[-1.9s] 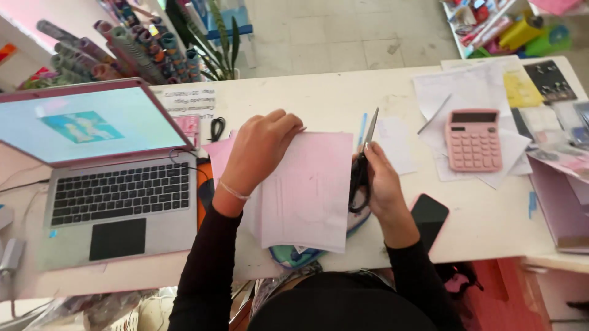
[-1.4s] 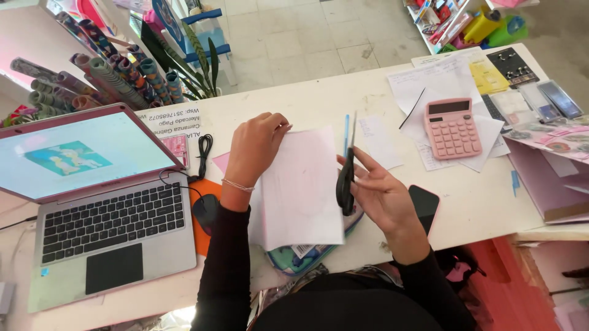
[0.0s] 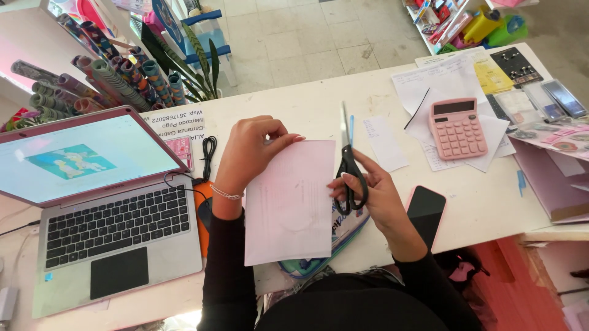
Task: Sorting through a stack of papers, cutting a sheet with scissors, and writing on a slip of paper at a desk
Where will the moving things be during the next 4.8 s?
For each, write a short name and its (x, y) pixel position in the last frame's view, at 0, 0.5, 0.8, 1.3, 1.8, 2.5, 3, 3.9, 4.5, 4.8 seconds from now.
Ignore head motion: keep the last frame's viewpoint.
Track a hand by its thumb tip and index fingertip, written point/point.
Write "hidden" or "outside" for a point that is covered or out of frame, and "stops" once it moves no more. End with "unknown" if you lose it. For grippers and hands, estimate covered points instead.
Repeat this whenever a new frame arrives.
black-handled scissors: (348, 156) (355, 157) (375, 150) (399, 145) (393, 146) (410, 143) (398, 168) (407, 177) (344, 228) (341, 216)
large folded printed paper sheet: (290, 202) (302, 208) (319, 202) (321, 189) (304, 190) (341, 158) (327, 143) (318, 157) (283, 149) (284, 150)
left hand: (301, 134)/(286, 143) (320, 144)/(306, 149) (320, 153)/(307, 152) (303, 156)/(295, 148) (308, 149)/(298, 146) (312, 123)/(304, 91) (353, 223)/(345, 231) (300, 198)/(301, 221) (287, 187)/(289, 212) (282, 191)/(284, 210)
right hand: (343, 175)/(345, 149) (334, 187)/(344, 160) (348, 179)/(365, 158) (364, 167)/(385, 151) (362, 164)/(390, 143) (382, 160)/(400, 150) (364, 180)/(380, 173) (379, 193)/(393, 181) (353, 241)/(335, 240) (346, 231)/(333, 230)

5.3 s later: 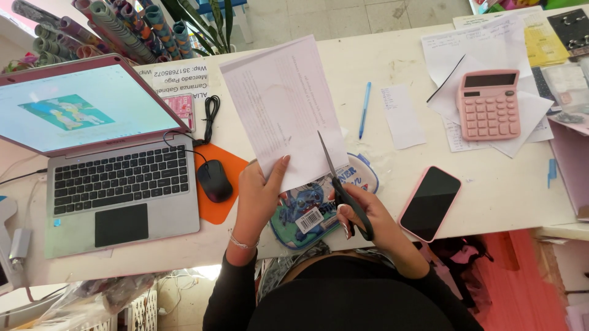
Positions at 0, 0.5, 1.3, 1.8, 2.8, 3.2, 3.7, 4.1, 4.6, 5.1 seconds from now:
black-handled scissors: (338, 186) (335, 183) (335, 180) (336, 178) (339, 177) (339, 176) (339, 175) (340, 174) stops
large folded printed paper sheet: (284, 112) (284, 110) (286, 111) (289, 112) (290, 115) (292, 118) (293, 120) (296, 125) (299, 127) (301, 122)
left hand: (282, 158)/(281, 181) (281, 155)/(280, 179) (284, 156)/(281, 181) (287, 157)/(286, 182) (289, 160)/(285, 186) (292, 161)/(286, 187) (292, 162)/(287, 188) (296, 162)/(289, 189) (298, 167)/(288, 195) (287, 166)/(280, 188)
right hand: (339, 204)/(329, 198) (336, 201)/(327, 197) (333, 201)/(328, 193) (334, 200)/(328, 192) (333, 201)/(330, 189) (333, 200)/(329, 188) (332, 200)/(331, 190) (334, 199)/(330, 186) stops

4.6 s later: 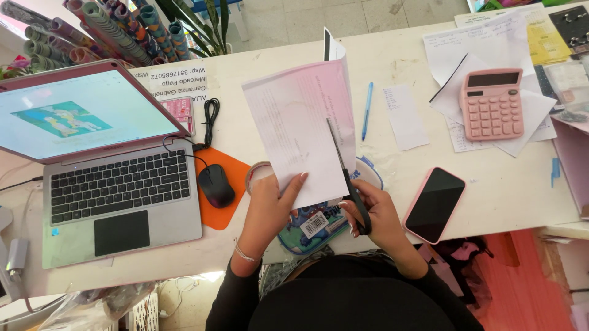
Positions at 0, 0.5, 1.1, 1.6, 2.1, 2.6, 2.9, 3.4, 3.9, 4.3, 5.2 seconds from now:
large folded printed paper sheet: (304, 131) (306, 127) (316, 97) (325, 131) (329, 126) (334, 134) (335, 132) (335, 134) (340, 137) (348, 147) (353, 153)
left hand: (303, 173)/(293, 201) (293, 171)/(285, 194) (271, 153)/(272, 150) (300, 158)/(298, 167) (293, 157)/(286, 183) (300, 161)/(281, 188) (297, 163)/(281, 187) (300, 162)/(286, 182) (309, 167)/(291, 185) (311, 174)/(286, 191) (317, 182)/(298, 195)
right hand: (341, 202)/(337, 188) (341, 200)/(336, 189) (340, 201)/(335, 186) (354, 209)/(343, 193) (344, 211)/(341, 191) (348, 209)/(345, 193) (348, 210)/(346, 193) (351, 211)/(348, 195) (352, 211)/(350, 196) (352, 209)/(350, 192) (352, 204)/(351, 185)

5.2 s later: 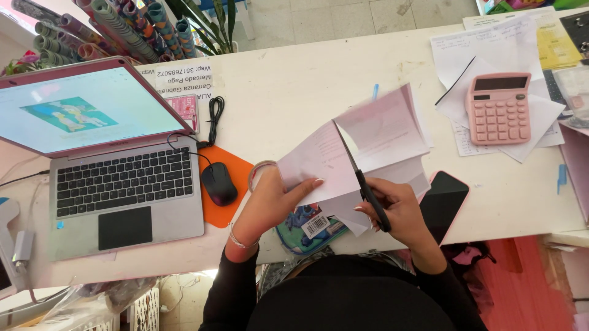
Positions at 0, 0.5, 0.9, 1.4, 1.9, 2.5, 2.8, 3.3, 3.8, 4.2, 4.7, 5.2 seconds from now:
black-handled scissors: (361, 177) (368, 170) (396, 150) (422, 154) stops
large folded printed paper sheet: (357, 154) (369, 183) (369, 183) (376, 169) (411, 161) (466, 136) (471, 138) stops
small paper slip: hidden (316, 170) (329, 180) hidden hidden (369, 173) (332, 163) (321, 160) (356, 198) (354, 203) (336, 190) (364, 169)
blue ballpoint pen: (375, 93) (375, 93) (375, 93) (375, 93) (375, 93) (375, 93) (375, 93) (375, 93) (356, 70) (355, 105) (393, 150) (399, 163)
Stitch pencil case: (315, 222) (315, 222) (315, 222) (315, 222) (315, 222) (315, 222) (325, 205) (297, 133) stops
left hand: (320, 182)/(301, 195) (320, 181)/(304, 191) (326, 195)/(323, 184) (357, 192)/(367, 179) (417, 179)/(426, 177) (378, 179)/(361, 171) (339, 169)/(320, 148) (327, 166)/(303, 149) (341, 192)/(338, 186) (348, 180)/(341, 180) (338, 174)/(330, 166) (359, 190)/(365, 171)
right hand: (355, 206)/(354, 187) (361, 197)/(363, 174) (412, 177)/(419, 145) (439, 173)/(445, 158) (448, 173)/(443, 162) (427, 184)/(423, 159) (359, 216)/(352, 177) (341, 124)/(333, 109) (332, 86)/(337, 77) (356, 123)/(365, 117) (380, 146)/(366, 145) (383, 162)/(389, 155)

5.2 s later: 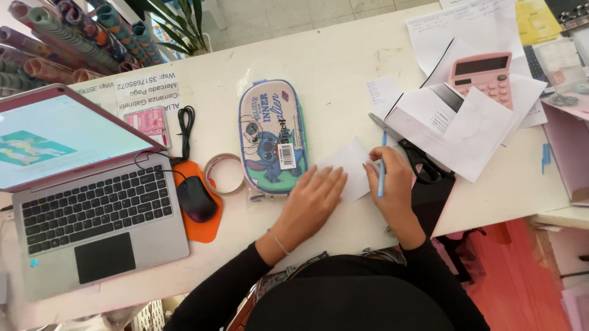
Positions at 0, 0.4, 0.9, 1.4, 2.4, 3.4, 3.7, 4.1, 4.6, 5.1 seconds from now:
black-handled scissors: (406, 145) (406, 145) (406, 145) (406, 145) (399, 150) (327, 152) (343, 170) (311, 193) (313, 188) (312, 187)
small paper slip: (348, 170) (342, 165) (342, 165) (342, 165) (347, 173) (287, 126) (284, 136) (285, 134) (296, 138) (294, 137)
blue ballpoint pen: (382, 164) (358, 162) (341, 135) (341, 117) (300, 183) stops
left hand: (343, 196)/(347, 176) (341, 202)/(344, 181) (328, 201)/(335, 180) (332, 196)/(331, 176) (342, 194)/(325, 154) (277, 144)/(277, 152) (269, 139)/(264, 138) (261, 147)/(261, 163) (271, 151)/(272, 165) (272, 151)/(273, 168)
right hand: (366, 164)/(371, 156) (354, 156)/(346, 145) (332, 159)/(330, 159) (351, 150)/(357, 138) (410, 174)/(424, 162) (347, 169)/(326, 176) (333, 189)/(325, 191) (304, 218)/(311, 219) (306, 214)/(311, 217) (305, 213)/(311, 217)

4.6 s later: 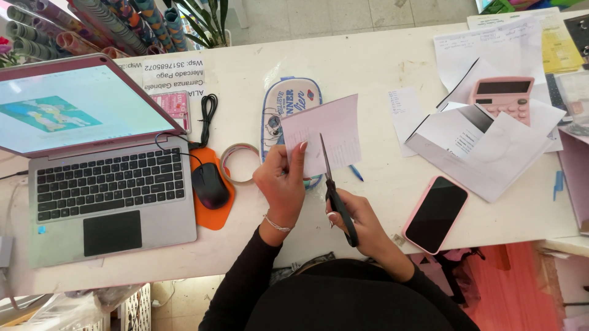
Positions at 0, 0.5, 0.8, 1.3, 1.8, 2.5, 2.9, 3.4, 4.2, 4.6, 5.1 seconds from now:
black-handled scissors: (331, 187) (331, 185) (330, 183) (330, 182) (337, 180) (345, 179) (347, 178) (354, 171) (411, 157) (412, 149) (404, 139)
small paper slip: (322, 135) (321, 134) (320, 133) (317, 133) (328, 139) (326, 150) (325, 151) (325, 153) (372, 136) (405, 109) (405, 109)
small paper offcut: hidden hidden hidden hidden hidden hidden hidden (391, 171) (391, 171) (385, 183) (379, 196)
left hand: (298, 144)/(297, 158) (300, 144)/(297, 162) (297, 144)/(296, 159) (296, 142)/(296, 157) (311, 148)/(308, 165) (324, 155)/(316, 176) (325, 157)/(317, 176) (318, 154)/(317, 172) (374, 150)/(367, 121) (383, 207)/(397, 182) (364, 225)/(374, 211)
right hand: (325, 210)/(328, 214) (324, 209)/(327, 215) (323, 209)/(330, 217) (323, 209)/(334, 222) (328, 207)/(336, 219) (334, 205)/(340, 218) (334, 204)/(341, 217) (342, 195)/(350, 210) (406, 181)/(410, 181) (407, 174)/(411, 174) (397, 168)/(404, 155)

